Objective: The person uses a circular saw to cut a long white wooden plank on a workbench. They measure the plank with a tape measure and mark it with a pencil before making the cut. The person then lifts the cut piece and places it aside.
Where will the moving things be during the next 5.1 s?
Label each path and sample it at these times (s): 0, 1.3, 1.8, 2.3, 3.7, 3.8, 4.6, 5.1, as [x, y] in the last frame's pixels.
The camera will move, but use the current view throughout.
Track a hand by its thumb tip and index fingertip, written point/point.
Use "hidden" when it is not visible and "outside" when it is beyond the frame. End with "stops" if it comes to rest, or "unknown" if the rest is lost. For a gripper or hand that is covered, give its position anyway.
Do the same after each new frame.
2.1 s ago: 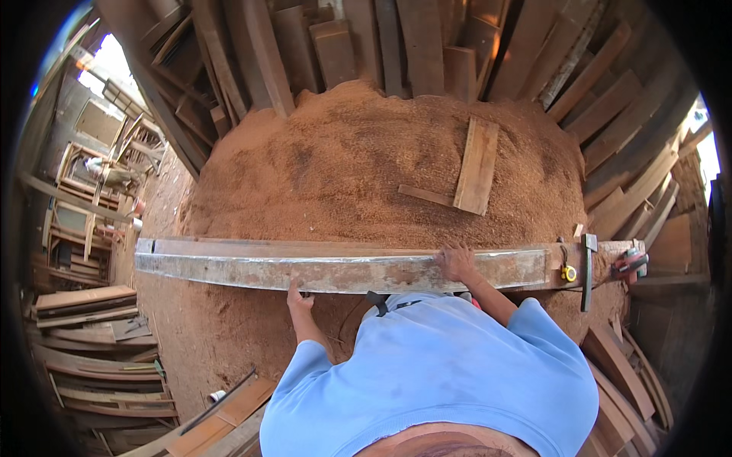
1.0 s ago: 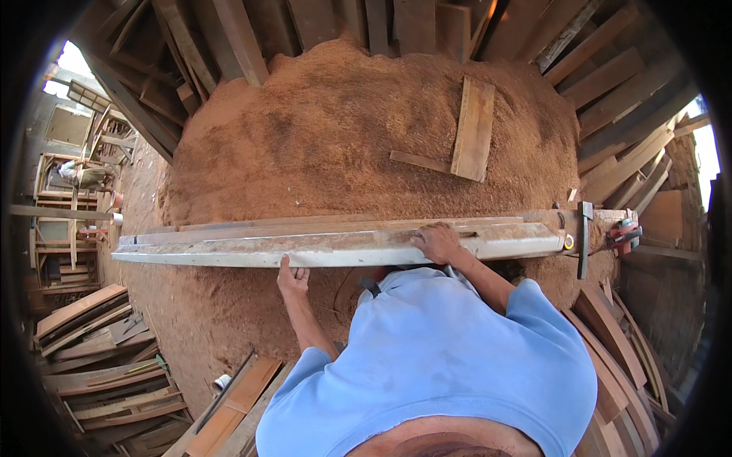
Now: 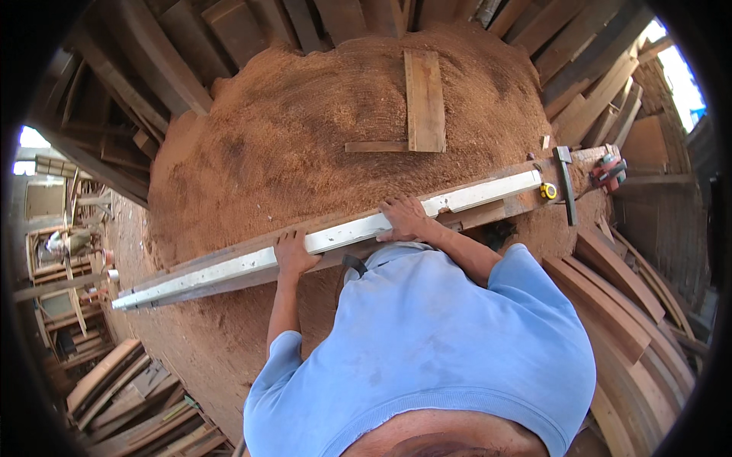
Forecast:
long white-painted plank: [337, 236] [336, 213] [347, 216] [345, 218] [354, 229] [353, 229] [378, 221] [378, 221]
long brown plank: [326, 224] [326, 224] [326, 224] [326, 224] [379, 247] [378, 247] [420, 243] [420, 243]
wooden T-shaped saw guide: [424, 103] [424, 103] [424, 103] [424, 103] [424, 103] [424, 103] [424, 105] [464, 93]
left hand: [318, 256]/[305, 233] [314, 231]/[299, 206] [325, 211]/[310, 211] [327, 212]/[311, 214] [372, 228]/[363, 195] [374, 227]/[366, 195] [379, 164]/[382, 144] [447, 157]/[441, 157]
right hand: [381, 240]/[384, 209] [371, 208]/[382, 182] [372, 206]/[386, 184] [472, 185]/[497, 181] [499, 204]/[520, 207] [499, 206]/[518, 208] [468, 239]/[467, 244] [498, 222]/[494, 220]

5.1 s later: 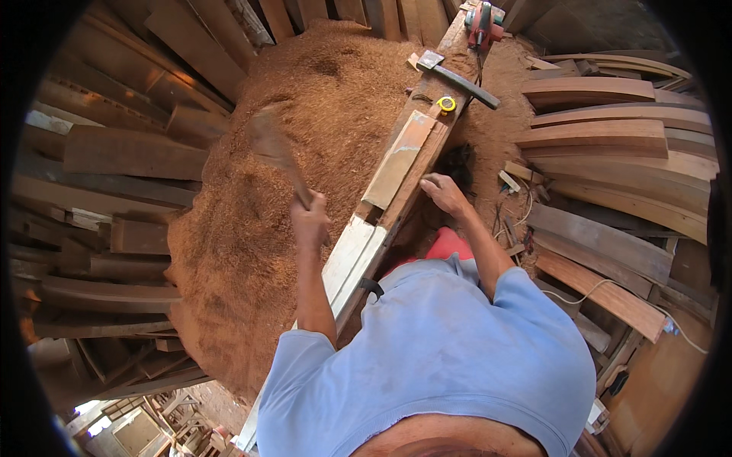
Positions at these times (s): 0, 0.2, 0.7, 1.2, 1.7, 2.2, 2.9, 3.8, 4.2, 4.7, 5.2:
wooden T-shaped saw guide: [276, 146] [349, 140] [396, 140] [388, 133] [390, 130] [390, 129] [396, 125] [402, 127] [404, 117] [390, 125] [388, 129]
teal circular saw: hidden hidden hidden hidden hidden hidden hidden hidden [489, 171] [503, 185] [515, 165]
left hand: [322, 195]/[320, 198] [382, 216]/[370, 209] [430, 217]/[406, 186] [418, 208]/[413, 179] [419, 205]/[418, 179] [419, 206]/[417, 180] [417, 206]/[416, 184] [422, 218]/[416, 207] [419, 215]/[414, 198] [421, 206]/[417, 184] [421, 204]/[416, 181]
right hand: [423, 183]/[423, 181] [415, 170]/[409, 169] [432, 172]/[428, 176] [424, 170]/[421, 173] [427, 167]/[424, 173] [427, 165]/[425, 172] [456, 178]/[451, 184] [451, 189]/[450, 188] [476, 177]/[477, 176] [504, 184]/[504, 180] [514, 176]/[510, 166]

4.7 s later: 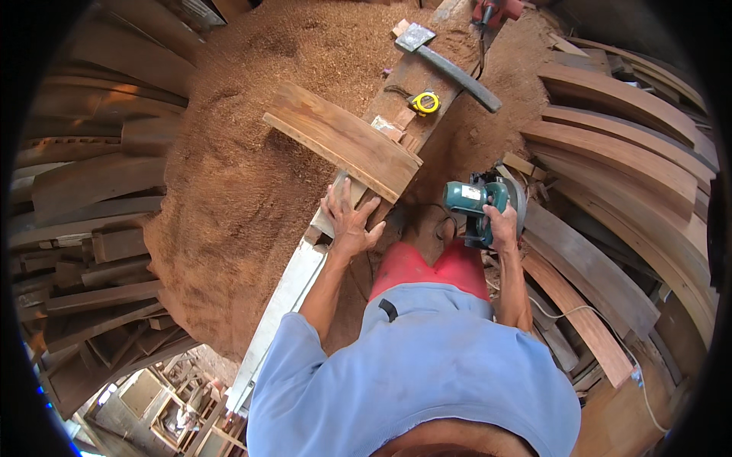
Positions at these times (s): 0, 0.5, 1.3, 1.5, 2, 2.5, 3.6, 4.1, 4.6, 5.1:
wooden T-shaped saw guide: [342, 141] [344, 138] [343, 140] [343, 141] [341, 138] [338, 135] [330, 127] [325, 127] [319, 125] [307, 122]
teal circular saw: [486, 208] [498, 206] [448, 178] [446, 178] [434, 191] [417, 197] [390, 182] [381, 175] [369, 168] [359, 159]
left hand: [381, 226]/[378, 203] [383, 222]/[379, 197] [385, 224]/[344, 190] [385, 223]/[346, 190] [385, 222]/[348, 190] [387, 222]/[349, 190] [363, 216]/[353, 189] [389, 224]/[349, 188] stops
right hand: [487, 208]/[490, 201] [493, 221]/[492, 204] [457, 203]/[455, 186] [457, 203]/[456, 187] [448, 215]/[444, 199] [433, 223]/[426, 209] [403, 202]/[396, 191] [391, 195]/[387, 185] [378, 187]/[374, 177] [361, 179]/[357, 167]

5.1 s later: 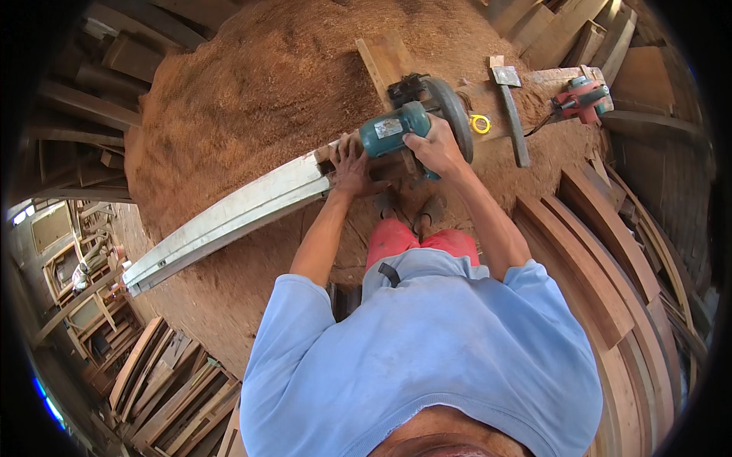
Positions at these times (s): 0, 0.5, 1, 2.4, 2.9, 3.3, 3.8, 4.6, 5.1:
wooden T-shaped saw guide: [385, 69] [382, 62] [399, 99] [367, 116] [349, 123] [346, 122] [376, 116] [409, 94] [412, 99]
teal circular saw: [416, 123] [411, 111] [482, 183] [520, 179] hidden hidden hidden hidden hidden
small wooden end offcuts: hidden hidden [449, 114] [449, 114] [449, 114] [449, 114] [449, 114] [461, 104] [159, 122]
left hand: [386, 186]/[373, 139] [384, 186]/[370, 140] [382, 182]/[372, 136] [362, 192]/[367, 142] [373, 192]/[368, 142] [373, 186]/[366, 142] [366, 193]/[369, 143] [394, 184]/[388, 134] [394, 183]/[392, 140]
right hand: [408, 138]/[409, 128] [398, 117]/[404, 110] [475, 202]/[479, 185] [506, 182]/[507, 181] [494, 187]/[495, 186] [476, 189]/[478, 189] [463, 183]/[465, 184] [465, 104]/[467, 97] [270, 130]/[263, 103]

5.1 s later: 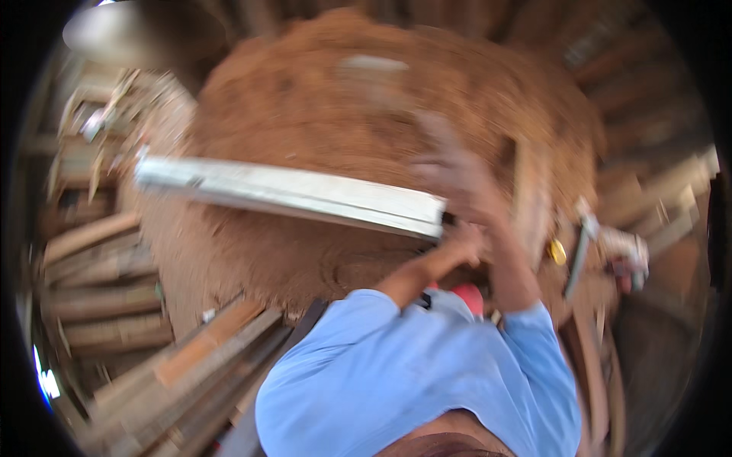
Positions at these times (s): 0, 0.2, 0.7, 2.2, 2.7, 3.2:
wooden T-shaped saw guide: [531, 206] [522, 193] [517, 201] [509, 198] stops
yellow tape measure: [556, 251] [556, 251] [556, 249] [571, 252] stops
left hand: [476, 261]/[496, 226] [474, 254]/[488, 218] [458, 259]/[485, 217] [451, 258]/[480, 213] [450, 256]/[478, 211] [451, 251]/[479, 212]
right hand: [462, 167]/[461, 137] [473, 172]/[480, 147] [542, 258]/[555, 240] [527, 251]/[522, 248] [522, 255]/[522, 247] [524, 259]/[519, 263]

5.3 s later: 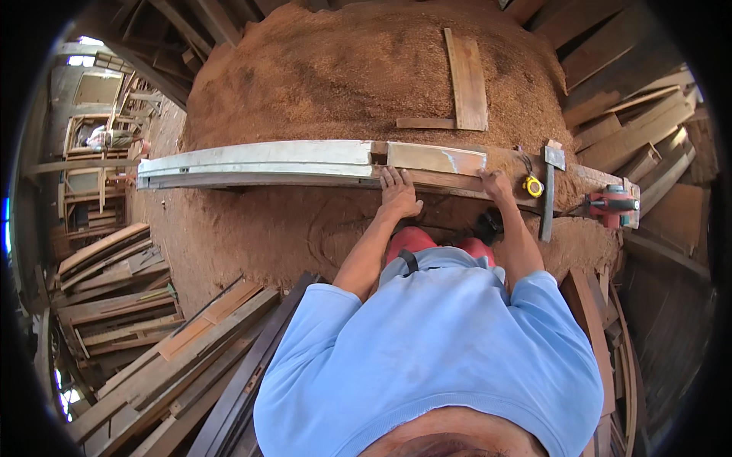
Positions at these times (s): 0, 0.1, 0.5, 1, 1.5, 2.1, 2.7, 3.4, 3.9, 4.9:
long white-painted plank: [320, 157] [320, 157] [320, 157] [320, 157] [320, 157] [320, 157] [320, 157] [320, 157] [320, 157] [274, 158]
left hand: [420, 202]/[401, 168] [420, 202]/[401, 168] [423, 203]/[405, 168] [376, 226]/[375, 219] [345, 257]/[344, 258] [361, 250]/[362, 250] [353, 271]/[357, 275] [300, 273]/[304, 276] [302, 265]/[303, 272] [231, 181]/[236, 184]
right hand: [480, 168]/[487, 184] [481, 167]/[489, 183] [488, 173]/[491, 176] [446, 158]/[460, 139] [411, 170]/[433, 141] [402, 167]/[427, 152] [368, 161]/[372, 134] [327, 170]/[324, 134] [307, 161]/[312, 128] [275, 153]/[291, 148]

